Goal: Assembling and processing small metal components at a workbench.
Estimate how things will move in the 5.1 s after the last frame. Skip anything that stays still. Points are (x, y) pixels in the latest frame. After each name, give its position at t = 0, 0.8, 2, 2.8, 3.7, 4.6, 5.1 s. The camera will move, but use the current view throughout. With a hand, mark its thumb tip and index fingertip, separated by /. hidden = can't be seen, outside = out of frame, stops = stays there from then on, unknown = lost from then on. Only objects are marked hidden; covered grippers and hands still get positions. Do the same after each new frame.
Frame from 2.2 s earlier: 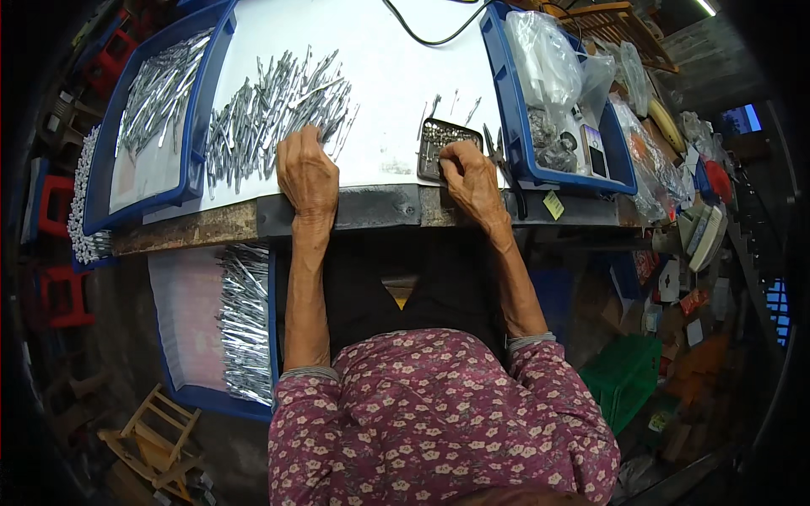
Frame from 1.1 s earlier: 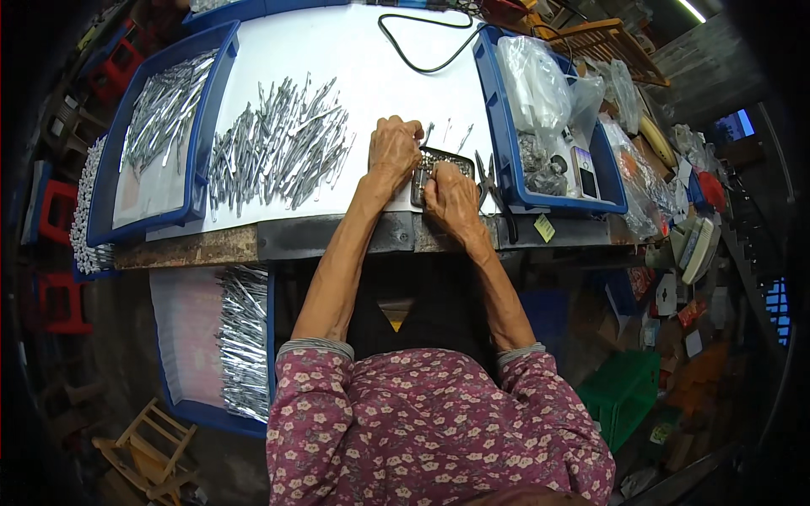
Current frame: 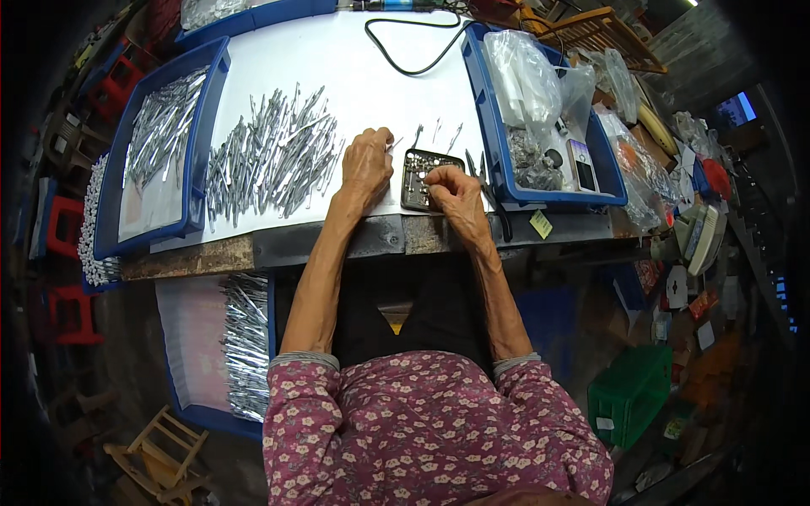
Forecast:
bunch of thin silver metal strips: (394, 144) (396, 152) (408, 179) (410, 181) (396, 179) (392, 183) (392, 176)
left hand: (388, 152)/(384, 145) (384, 163)/(384, 166) (403, 188)/(407, 182) (402, 191)/(406, 185) (392, 194)/(391, 193) (388, 193)/(390, 185) (390, 186)/(390, 178)
right hand: (432, 187)/(428, 183) (434, 175)/(433, 171) (417, 178)/(421, 173) (418, 180)/(424, 173) (433, 175)/(434, 171) (429, 172)/(434, 172) (416, 175)/(419, 176)

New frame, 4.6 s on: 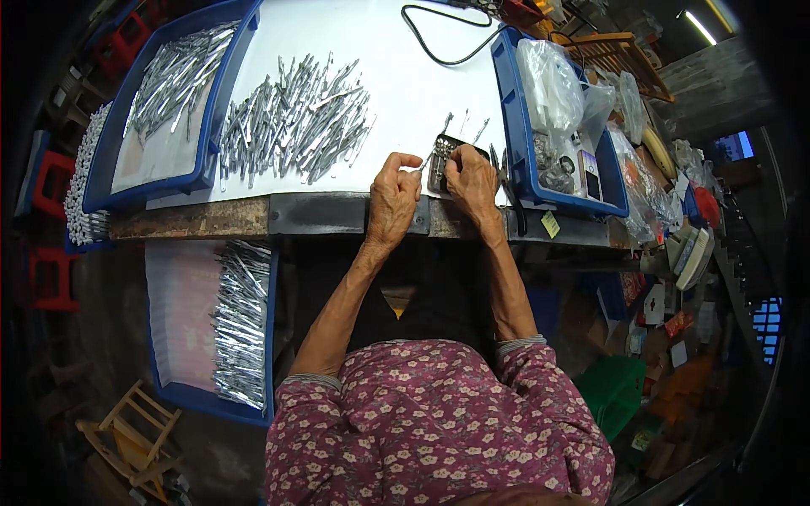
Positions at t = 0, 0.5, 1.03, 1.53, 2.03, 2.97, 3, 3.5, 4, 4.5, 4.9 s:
bunch of thin silver metal strips: (423, 164) (423, 157) (432, 158) (432, 159) (425, 150) (421, 150) (419, 148) (418, 161) (379, 148) (372, 153) (372, 159)
left hand: (418, 173)/(420, 166) (421, 167)/(421, 160) (428, 165)/(427, 160) (421, 165)/(425, 161) (416, 162)/(419, 158) (414, 156)/(418, 152) (413, 156)/(416, 152) (413, 162)/(417, 159) (364, 164)/(371, 158) (363, 169)/(365, 157) (363, 175)/(364, 160)
right hand: (454, 160)/(458, 161) (446, 160)/(448, 162) (437, 162)/(442, 156) (439, 161)/(447, 149) (431, 155)/(437, 143) (427, 148)/(431, 138) (425, 149)/(433, 136) (425, 146)/(435, 129) (438, 180)/(438, 164) (514, 221)/(520, 210) (473, 227)/(508, 199)

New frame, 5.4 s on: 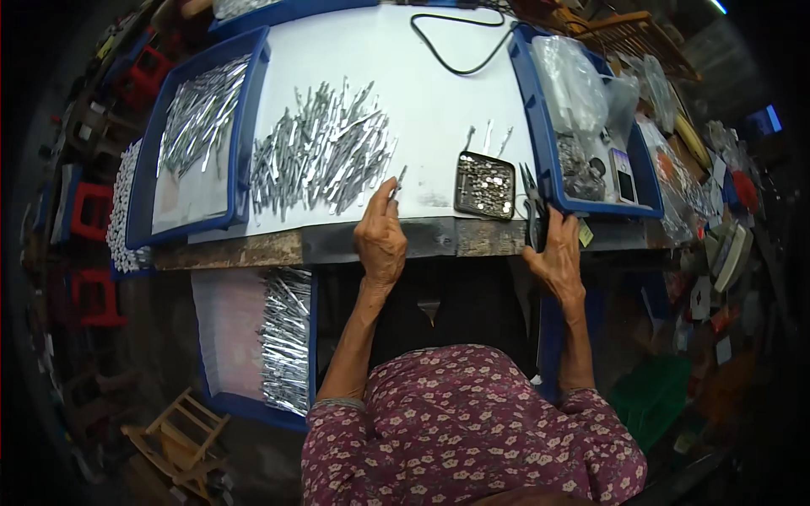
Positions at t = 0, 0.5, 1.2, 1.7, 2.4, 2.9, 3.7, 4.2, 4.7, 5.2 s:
black needle-nose pliers: (534, 201) (537, 205) (493, 204) (467, 196) (473, 189) (487, 204) (474, 245) (468, 251) (464, 259) (460, 265)
bunch of thin silver metal strips: (397, 183) (375, 183) (420, 209) (436, 215) (433, 220) (429, 210) (427, 238) (434, 235) (437, 200) (431, 204)
left hand: (391, 201)/(393, 180) (371, 200)/(378, 185) (418, 220)/(423, 205) (432, 225)/(435, 214) (431, 230)/(435, 219) (428, 224)/(433, 215) (416, 217)/(425, 215) (427, 219)/(429, 216) (430, 208)/(426, 208) (392, 150)/(384, 148)
right hand: (533, 245)/(553, 205) (542, 247)/(557, 212) (510, 255)/(480, 223) (468, 248)/(463, 222) (483, 231)/(482, 195) (486, 244)/(494, 210) (491, 265)/(495, 234) (467, 285)/(477, 254) (475, 299)/(461, 281) (469, 308)/(453, 289)

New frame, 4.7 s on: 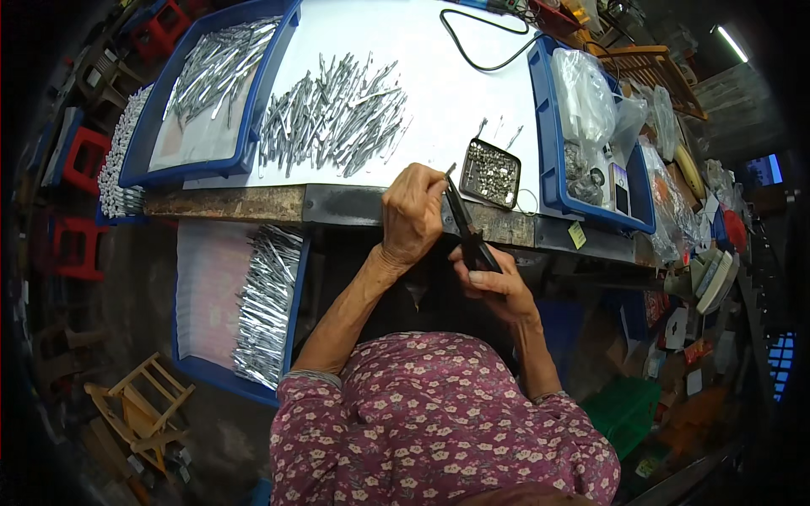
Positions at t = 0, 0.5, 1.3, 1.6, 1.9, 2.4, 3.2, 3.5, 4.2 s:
black needle-nose pliers: (467, 235) (460, 243) (483, 210) (476, 205) (511, 199) (490, 215) (477, 235) (467, 242) (471, 246)
bunch of thin silver metal strips: (448, 175) (442, 178) (432, 184) (444, 199) (442, 200) (435, 206) (434, 212) (430, 192) hidden
left hand: (440, 182)/(437, 181) (405, 127)/(398, 125) (437, 190)/(435, 183) (446, 209)/(447, 201) (447, 210)/(448, 205) (439, 197)/(445, 190) (433, 195)/(440, 191) (432, 192)/(427, 193) (398, 134)/(398, 145)
right hand: (473, 277)/(460, 259) (465, 287)/(450, 268) (475, 247)/(487, 215) (478, 236)/(486, 203) (495, 233)/(512, 202) (480, 253)/(498, 218) (484, 258)/(494, 228) (457, 286)/(463, 263) (476, 284)/(459, 265)

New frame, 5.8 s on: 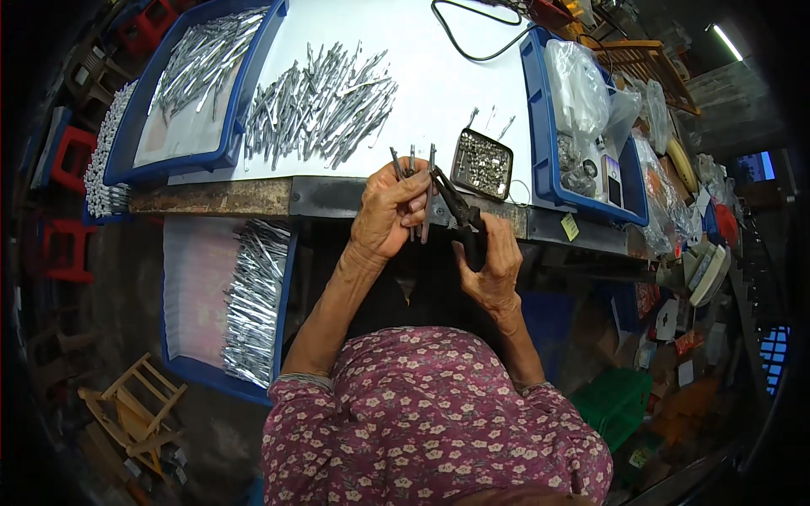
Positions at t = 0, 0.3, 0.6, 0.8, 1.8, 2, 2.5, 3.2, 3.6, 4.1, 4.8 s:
black needle-nose pliers: (466, 215) (462, 225) (471, 234) (477, 244) (460, 238) (462, 238) (472, 209) (469, 197) (488, 209) (475, 216) (462, 227)
bunch of thin silver metal strips: (415, 187) (422, 177) (448, 189) (458, 207) (387, 122) (391, 122) (401, 160) (415, 187) (416, 185) (411, 194) (408, 193)
left hand: (422, 174)/(426, 166) (438, 175)/(430, 176) (434, 194)/(442, 176) (440, 206)/(452, 193) (368, 132)/(368, 125) (376, 136)/(375, 131) (414, 161)/(416, 148) (438, 192)/(436, 191) (438, 193)/(436, 190) (423, 186)/(432, 180) (427, 186)/(428, 185)
right hand: (465, 241)/(483, 213) (450, 266)/(460, 238) (474, 280)/(463, 256) (488, 289)/(467, 268) (466, 275)/(450, 261) (465, 275)/(453, 260) (458, 256)/(465, 233) (469, 228)/(481, 199) (481, 223)/(495, 192) (468, 249)/(486, 217) (454, 264)/(469, 234)

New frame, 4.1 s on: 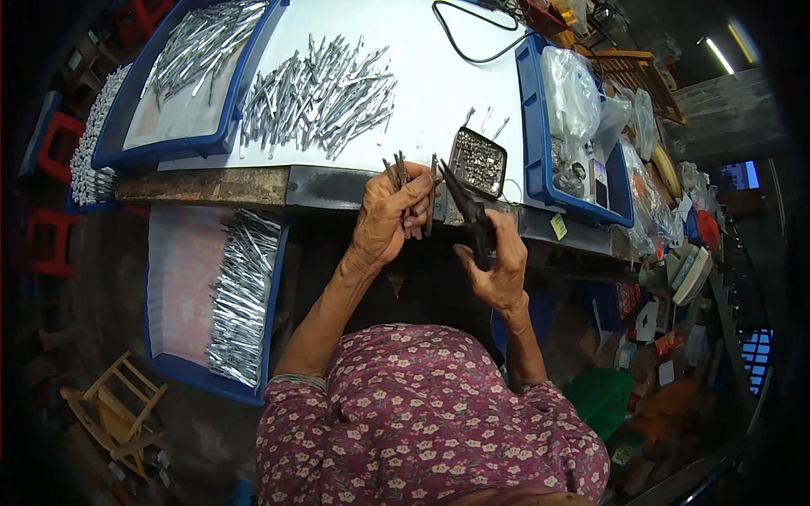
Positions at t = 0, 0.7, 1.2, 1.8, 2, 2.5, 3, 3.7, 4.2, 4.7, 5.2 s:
black needle-nose pliers: (472, 211) (459, 223) (469, 238) (449, 241) (446, 244) (444, 246) (467, 223) (517, 192) (482, 207) (466, 227) (458, 240)
bunch of thin silver metal strips: (411, 187) (408, 186) (450, 194) hidden hidden hidden (400, 130) (421, 189) (415, 182) (413, 196) (410, 195)
left hand: (425, 179)/(433, 175) (429, 180)/(429, 180) (431, 198)/(446, 184) (376, 106)/(369, 112) (378, 109)/(366, 110) (372, 130)/(370, 117) (418, 144)/(416, 140) (442, 203)/(440, 196) (434, 186)/(436, 181) (417, 183)/(426, 178) (434, 193)/(428, 190)
right hand: (464, 244)/(483, 212) (450, 259)/(465, 229) (486, 283)/(458, 263) (448, 284)/(446, 266) (445, 287)/(444, 270) (442, 290)/(441, 269) (452, 267)/(463, 238) (490, 230)/(515, 199) (474, 241)/(496, 210) (468, 249)/(487, 221) (449, 284)/(459, 252)

